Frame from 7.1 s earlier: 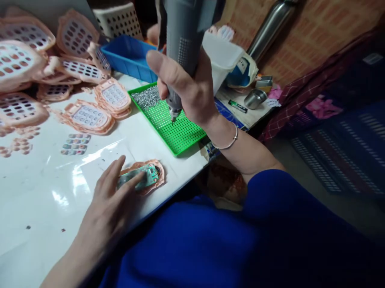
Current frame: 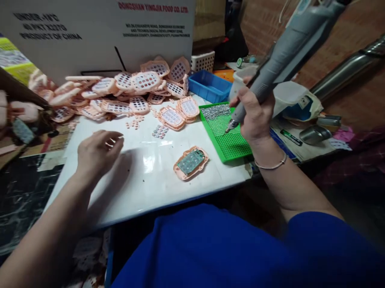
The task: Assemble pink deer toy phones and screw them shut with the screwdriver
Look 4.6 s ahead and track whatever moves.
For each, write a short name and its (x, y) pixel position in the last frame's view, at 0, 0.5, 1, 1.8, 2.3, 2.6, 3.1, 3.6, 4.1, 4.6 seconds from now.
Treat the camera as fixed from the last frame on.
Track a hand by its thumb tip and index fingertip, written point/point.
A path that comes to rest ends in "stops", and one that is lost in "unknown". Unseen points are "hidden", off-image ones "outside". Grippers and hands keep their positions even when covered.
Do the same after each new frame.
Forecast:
grey electric screwdriver: (283, 56) (287, 64) (287, 50) stops
pink toy phone body with circuit board: (191, 163) (191, 163) (191, 163) (192, 163) (172, 173) (171, 173) (171, 173) (172, 172) (173, 172) (170, 168)
brown antler piece: hidden hidden (128, 135) (205, 141) (191, 154) (185, 158) (183, 159) (184, 158) (188, 166) (183, 155)
left hand: (120, 139)/(121, 139) (112, 115)/(111, 118) (128, 145)/(126, 143) (195, 172)/(193, 145) (167, 186)/(177, 169) (167, 186)/(177, 170) (168, 186)/(177, 170) (168, 185)/(177, 169) (168, 186)/(176, 169) (168, 182)/(167, 166)
right hand: (237, 86)/(243, 81) (244, 95)/(255, 81) unknown

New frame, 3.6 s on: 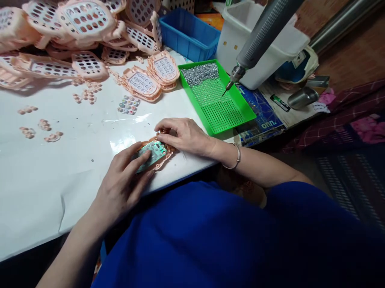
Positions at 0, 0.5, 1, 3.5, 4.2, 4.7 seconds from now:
pink toy phone body with circuit board: (153, 154) (154, 154) (149, 150) (81, 97) (150, 134) (155, 144)
brown antler piece: (165, 136) (172, 145) (164, 132) hidden (113, 103) (127, 128)
pink phone back cover: hidden hidden hidden (120, 71) (147, 126) (152, 137)
left hand: (149, 171)/(156, 150) (149, 171)/(155, 151) (147, 168)/(144, 149) (108, 114)/(96, 113) (140, 136)/(127, 106) unknown
right hand: (159, 136)/(156, 131) (160, 136)/(163, 136) (158, 130)/(161, 118) (109, 90)/(127, 78) (155, 146)/(132, 105) (152, 153)/(139, 118)

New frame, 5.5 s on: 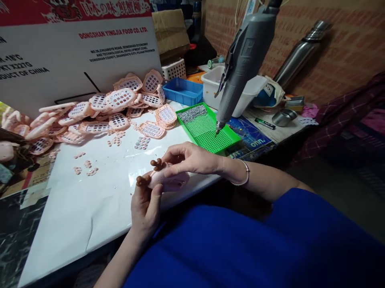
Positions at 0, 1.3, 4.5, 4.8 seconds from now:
grey electric screwdriver: (245, 62) (223, 59) hidden (229, 78)
pink toy phone body with circuit board: (167, 181) (186, 178) (163, 187) (167, 187)
brown antler piece: (150, 173) (179, 152) (154, 159) (157, 161)
pink phone back cover: (167, 176) (186, 176) (163, 185) (167, 184)
left hand: (159, 182)/(157, 171) (191, 159)/(182, 158) (165, 170)/(165, 158) (166, 166)/(153, 151)
right hand: (159, 178)/(160, 170) (214, 76)/(198, 88) unknown

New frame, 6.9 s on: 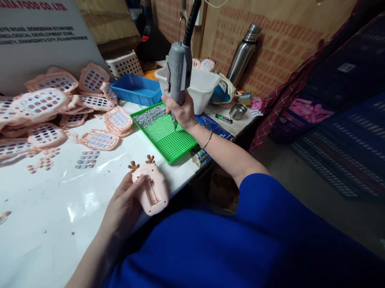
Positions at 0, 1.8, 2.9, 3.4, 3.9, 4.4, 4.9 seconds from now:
grey electric screwdriver: (179, 78) (181, 71) (142, 88) (170, 75) (183, 70) (183, 65) (119, 92)
pink toy phone body with circuit board: (150, 191) (166, 207) (127, 177) (133, 182) (132, 174) (132, 174) (136, 185)
brown antler piece: (142, 163) (171, 173) (105, 160) (109, 157) (119, 153) (118, 154) (106, 158)
pink phone back cover: (150, 189) (165, 205) (126, 174) (133, 180) (132, 172) (132, 172) (136, 184)
left hand: (148, 174)/(146, 170) (166, 210)/(169, 203) (129, 169)/(126, 160) (140, 171)/(131, 161) (133, 172)/(136, 158) (131, 173)/(136, 158) (136, 174)/(132, 159)
right hand: (157, 88)/(166, 92) (153, 85)/(168, 87) (76, 165)/(135, 154) unknown

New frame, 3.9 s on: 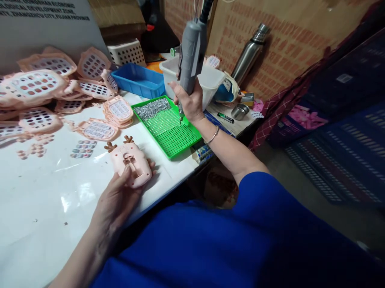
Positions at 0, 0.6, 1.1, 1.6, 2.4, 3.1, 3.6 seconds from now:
grey electric screwdriver: (189, 62) (191, 57) (127, 76) (125, 112) (196, 32) stops
pink toy phone body with circuit board: (131, 166) (131, 167) (134, 177) (125, 185) (104, 201) (80, 218) outside
brown antler piece: (119, 144) (117, 145) (105, 148) hidden hidden hidden (37, 268)
pink phone back cover: (131, 164) (131, 164) (134, 176) (124, 184) (104, 199) (78, 217) outside
left hand: (132, 164)/(136, 151) (130, 165)/(136, 151) (135, 166)/(132, 151) (138, 163)/(131, 151) (108, 201)/(100, 193) (82, 200)/(89, 189) outside
right hand: (164, 76)/(178, 81) (168, 65)/(172, 74) unknown

